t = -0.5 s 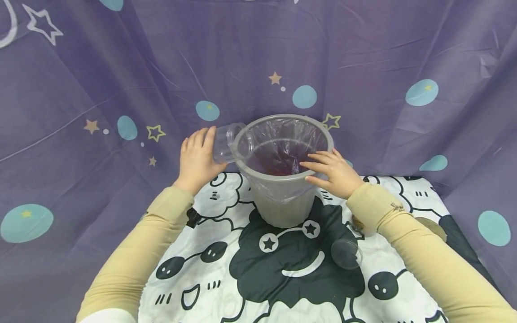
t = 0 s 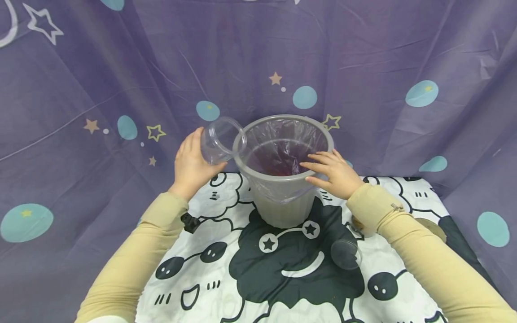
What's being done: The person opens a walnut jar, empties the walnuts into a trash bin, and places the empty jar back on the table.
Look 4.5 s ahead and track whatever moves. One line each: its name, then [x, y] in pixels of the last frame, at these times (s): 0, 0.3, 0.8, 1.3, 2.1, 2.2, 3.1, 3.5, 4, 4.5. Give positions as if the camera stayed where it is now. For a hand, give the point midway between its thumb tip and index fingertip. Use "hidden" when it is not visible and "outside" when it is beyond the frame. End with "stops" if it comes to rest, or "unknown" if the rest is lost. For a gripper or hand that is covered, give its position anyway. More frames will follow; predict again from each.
clear empty plastic jar: [217, 144] [212, 147] [208, 164] [208, 180] [212, 195] [213, 196] [213, 200] [212, 202] [208, 205] [202, 212]
left hand: [209, 147] [203, 151] [199, 170] [202, 185] [205, 197] [206, 197] [205, 203] [204, 204] [201, 210] [196, 214]

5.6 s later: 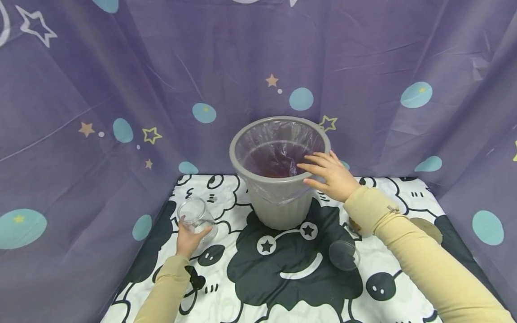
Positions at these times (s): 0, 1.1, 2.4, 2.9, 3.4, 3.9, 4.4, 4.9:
left hand: [191, 222] [173, 217] [191, 206] [209, 212] [226, 221] [242, 232] [265, 241] [284, 242]

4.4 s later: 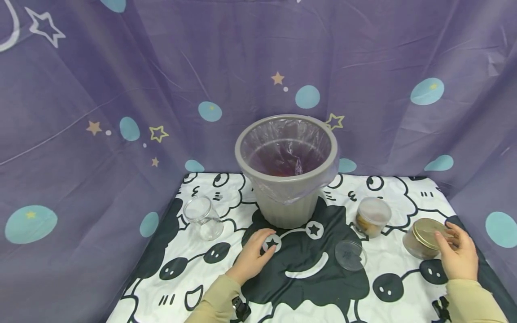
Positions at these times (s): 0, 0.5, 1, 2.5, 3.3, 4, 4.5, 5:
jar with gold lid: [426, 239] [426, 239] [426, 240] [425, 241] [418, 237] [377, 240] [354, 247] [348, 247]
left hand: [270, 240] [289, 240] [303, 239] [330, 235] [338, 231] [342, 234] [350, 242] [354, 248]
right hand: [438, 228] [442, 233] [436, 238] [427, 240] [422, 235] [376, 239] [354, 243] [345, 244]

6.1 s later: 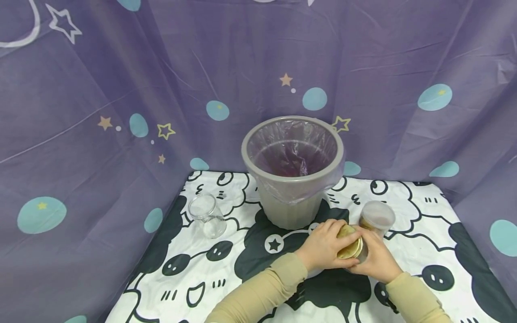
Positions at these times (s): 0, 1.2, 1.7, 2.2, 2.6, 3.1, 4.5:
left hand: [354, 247] [348, 243] [344, 239] [345, 239] [344, 238] [342, 234] [337, 249]

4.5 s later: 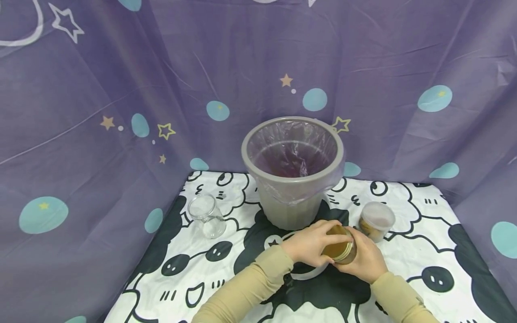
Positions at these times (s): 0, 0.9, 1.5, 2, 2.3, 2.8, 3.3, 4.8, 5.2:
left hand: [337, 250] [342, 238] [337, 251] [338, 250] [341, 245] [339, 238] [339, 247] [336, 241] [336, 236]

